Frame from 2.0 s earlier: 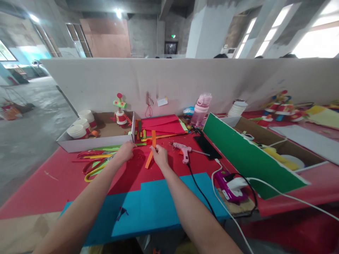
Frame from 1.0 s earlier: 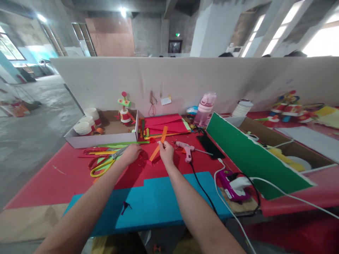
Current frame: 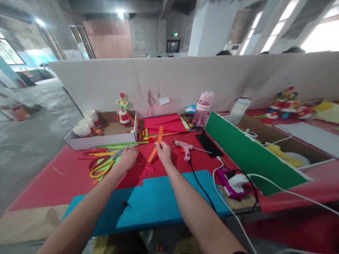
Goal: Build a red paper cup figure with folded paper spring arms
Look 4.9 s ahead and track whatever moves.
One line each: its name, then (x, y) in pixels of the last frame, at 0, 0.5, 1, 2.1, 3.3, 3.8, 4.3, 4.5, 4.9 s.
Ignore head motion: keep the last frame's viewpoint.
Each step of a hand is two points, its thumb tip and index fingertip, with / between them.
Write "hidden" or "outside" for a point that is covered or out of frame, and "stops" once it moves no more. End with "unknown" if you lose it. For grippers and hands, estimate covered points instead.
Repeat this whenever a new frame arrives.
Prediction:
long orange paper strip: (158, 144) (158, 144) (157, 145) (161, 142) hidden (161, 142) stops
red paper scraps: (148, 169) (148, 169) (148, 169) (148, 169) (130, 155) hidden hidden hidden hidden
small orange paper scrap: hidden (132, 153) (132, 153) (145, 164) hidden hidden hidden hidden hidden
small dark paper scrap: (126, 205) (126, 205) (126, 205) (126, 205) (126, 205) (126, 205) (129, 181) hidden hidden
left hand: (133, 157)/(141, 155) (125, 157)/(127, 159) (126, 156)/(132, 156) (136, 159)/(143, 157) (131, 154)/(134, 153) unknown

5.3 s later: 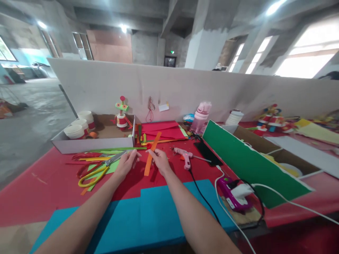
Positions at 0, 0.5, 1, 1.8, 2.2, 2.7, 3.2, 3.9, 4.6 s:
long orange paper strip: (152, 152) (150, 152) (152, 158) (122, 155) (135, 155) (130, 153) (135, 171) (146, 170) (149, 158)
left hand: (138, 151)/(139, 159) (142, 157)/(137, 165) (145, 167)/(139, 172) (124, 149)/(122, 153) (136, 152)/(134, 156) (132, 147)/(136, 149) (141, 158)/(143, 163) (149, 170)/(152, 179) (142, 164)/(141, 175)
right hand: (149, 150)/(146, 152) (158, 146)/(158, 153) (169, 143)/(167, 150) (155, 147)/(150, 153) (138, 158)/(139, 164) (139, 159)/(139, 164) (138, 171)/(133, 159) (151, 150)/(149, 145) (157, 150)/(158, 143)

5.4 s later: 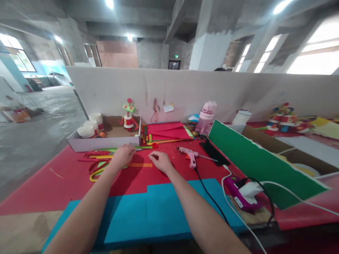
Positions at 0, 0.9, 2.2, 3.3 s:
left hand: (134, 151)/(134, 152) (124, 156)/(126, 153) (120, 147)/(124, 145) (125, 152)/(129, 150)

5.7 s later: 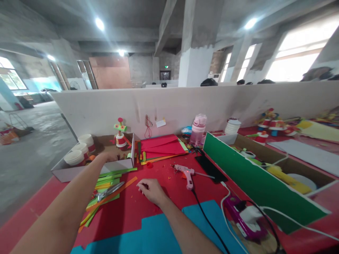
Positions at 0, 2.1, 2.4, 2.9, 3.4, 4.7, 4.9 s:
left hand: (117, 162)/(119, 160) (113, 160)/(113, 155) (128, 161)/(128, 148) (139, 174)/(149, 176) (140, 173)/(149, 177) (139, 174)/(150, 181) (138, 173)/(148, 179)
right hand: (139, 185)/(137, 189) (139, 184)/(138, 188) (143, 178)/(140, 181) (139, 187)/(144, 167) (142, 179)/(147, 173) (143, 181)/(144, 174) (143, 182)/(142, 171)

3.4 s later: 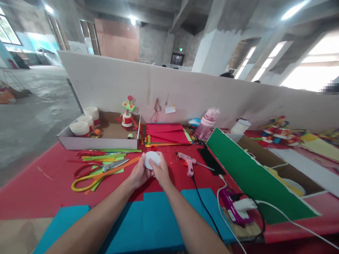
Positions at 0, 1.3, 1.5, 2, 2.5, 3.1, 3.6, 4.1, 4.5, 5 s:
left hand: (147, 153)/(155, 158) (146, 154)/(156, 162) (146, 153)/(154, 160) (147, 155)/(155, 167) (145, 153)/(152, 166) (149, 157)/(158, 171) (149, 154)/(152, 165) (148, 153)/(150, 169) stops

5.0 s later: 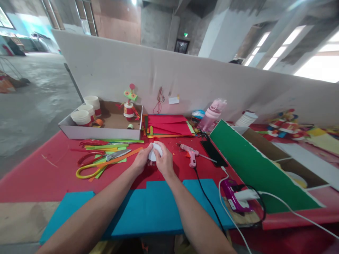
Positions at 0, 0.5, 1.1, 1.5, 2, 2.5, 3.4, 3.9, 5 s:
white cardboard disc with brown back: (155, 152) (155, 151) (156, 151) (155, 149) (154, 144) (156, 146) (156, 146) (152, 147) (151, 146)
left hand: (152, 144)/(153, 159) (151, 143)/(154, 157) (152, 144)/(154, 160) (151, 144)/(157, 156) (157, 149)/(158, 147) (154, 153)/(157, 147) (157, 148)/(156, 148) (155, 150)/(156, 151) (146, 139)/(156, 141)
right hand: (155, 148)/(154, 142) (152, 155)/(152, 142) (155, 149)/(154, 142) (166, 143)/(162, 141) (157, 147)/(156, 148) (158, 149)/(156, 150) (160, 144)/(160, 144) (148, 155)/(153, 138) (150, 152)/(157, 137)

